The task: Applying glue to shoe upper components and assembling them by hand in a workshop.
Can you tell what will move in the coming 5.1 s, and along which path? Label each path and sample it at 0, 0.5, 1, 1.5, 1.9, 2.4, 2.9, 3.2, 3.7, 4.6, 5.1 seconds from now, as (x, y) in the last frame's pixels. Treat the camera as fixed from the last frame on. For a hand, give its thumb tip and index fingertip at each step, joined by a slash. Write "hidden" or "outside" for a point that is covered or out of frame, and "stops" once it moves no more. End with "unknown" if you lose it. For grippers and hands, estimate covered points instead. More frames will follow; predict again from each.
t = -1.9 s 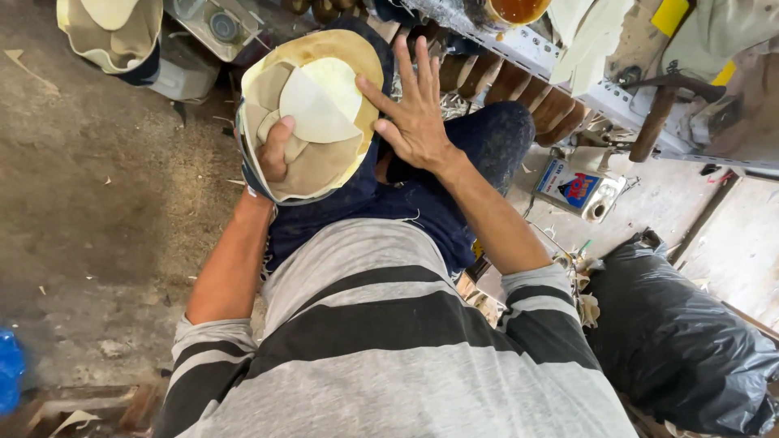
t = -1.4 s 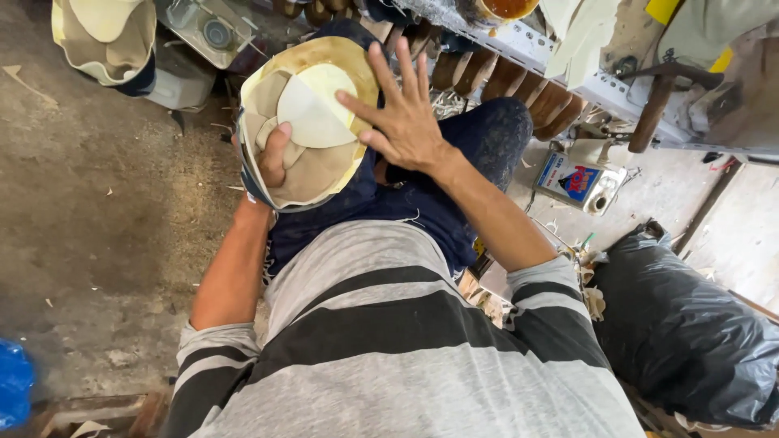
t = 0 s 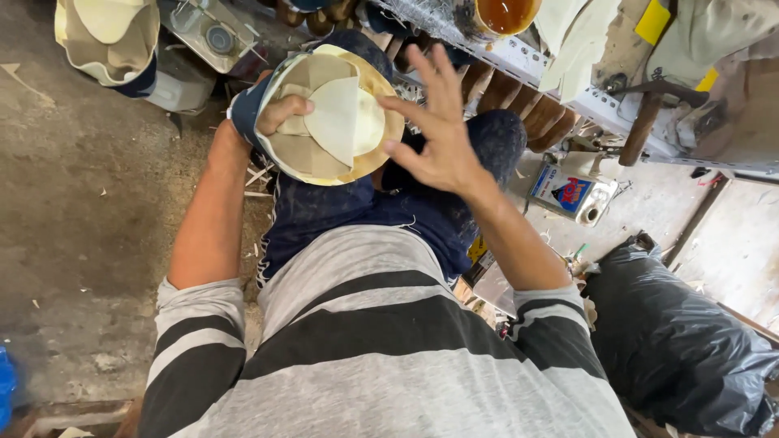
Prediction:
left hand: (311, 102)/(324, 88) (308, 105)/(317, 90) (315, 109)/(321, 98) (315, 106)/(325, 95) (316, 106)/(327, 99) (315, 110)/(326, 105) (319, 113)/(323, 105) (317, 112)/(306, 115) (314, 108)/(320, 102) (312, 107)/(312, 106) (312, 108)/(320, 101)
right hand: (386, 133)/(380, 94) (356, 192)/(339, 158) (473, 36)/outside (493, 19)/outside (404, 134)/(409, 79) (328, 151)/(323, 96) (339, 165)/(311, 134) (367, 176)/(353, 153) (472, 32)/outside (345, 162)/(328, 127) (399, 152)/(390, 122)

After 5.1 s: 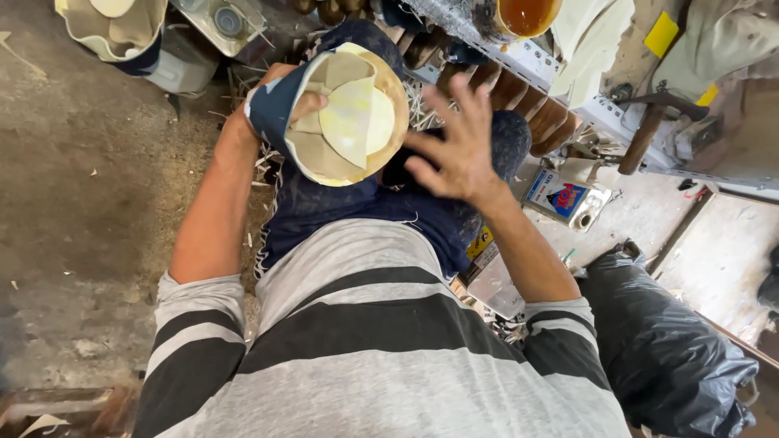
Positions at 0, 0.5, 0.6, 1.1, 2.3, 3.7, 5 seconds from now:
navy shoe upper with cream lining: (331, 113) (328, 112) (328, 106) (322, 118) (318, 115) (324, 117) (351, 124)
left hand: (322, 101)/(329, 94) (320, 96)/(332, 81) (321, 95)/(334, 78) (324, 100)/(337, 85) (321, 99)/(322, 101) (319, 110)/(325, 96) (294, 143)/(283, 87)
right hand: (411, 150)/(402, 120) (507, 33)/outside (518, 43)/outside (363, 166)/(356, 145) (346, 158)/(325, 134) (362, 153)/(354, 118) (295, 170)/(293, 136)

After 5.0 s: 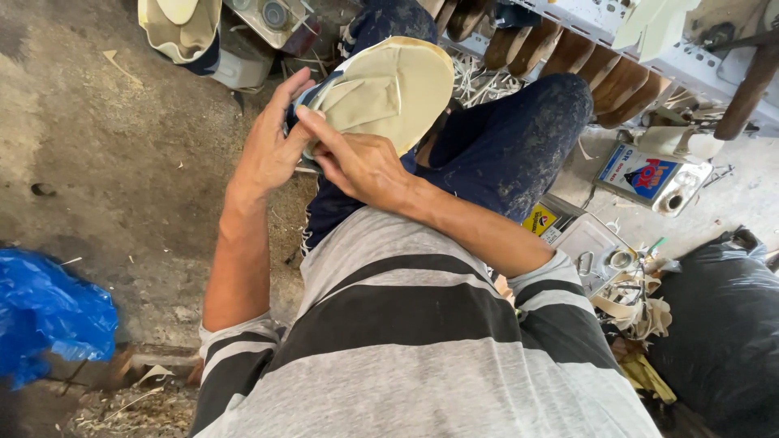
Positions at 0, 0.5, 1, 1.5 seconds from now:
navy shoe upper with cream lining: (371, 100) (378, 91) (417, 110) (483, 121)
left hand: (310, 120)/(307, 69) (317, 115)/(321, 76) (363, 143)/(364, 99) (440, 134)/(434, 117)
right hand: (324, 150)/(312, 115) (343, 139)/(332, 132) (390, 148)/(379, 147) (607, 177)/(645, 161)

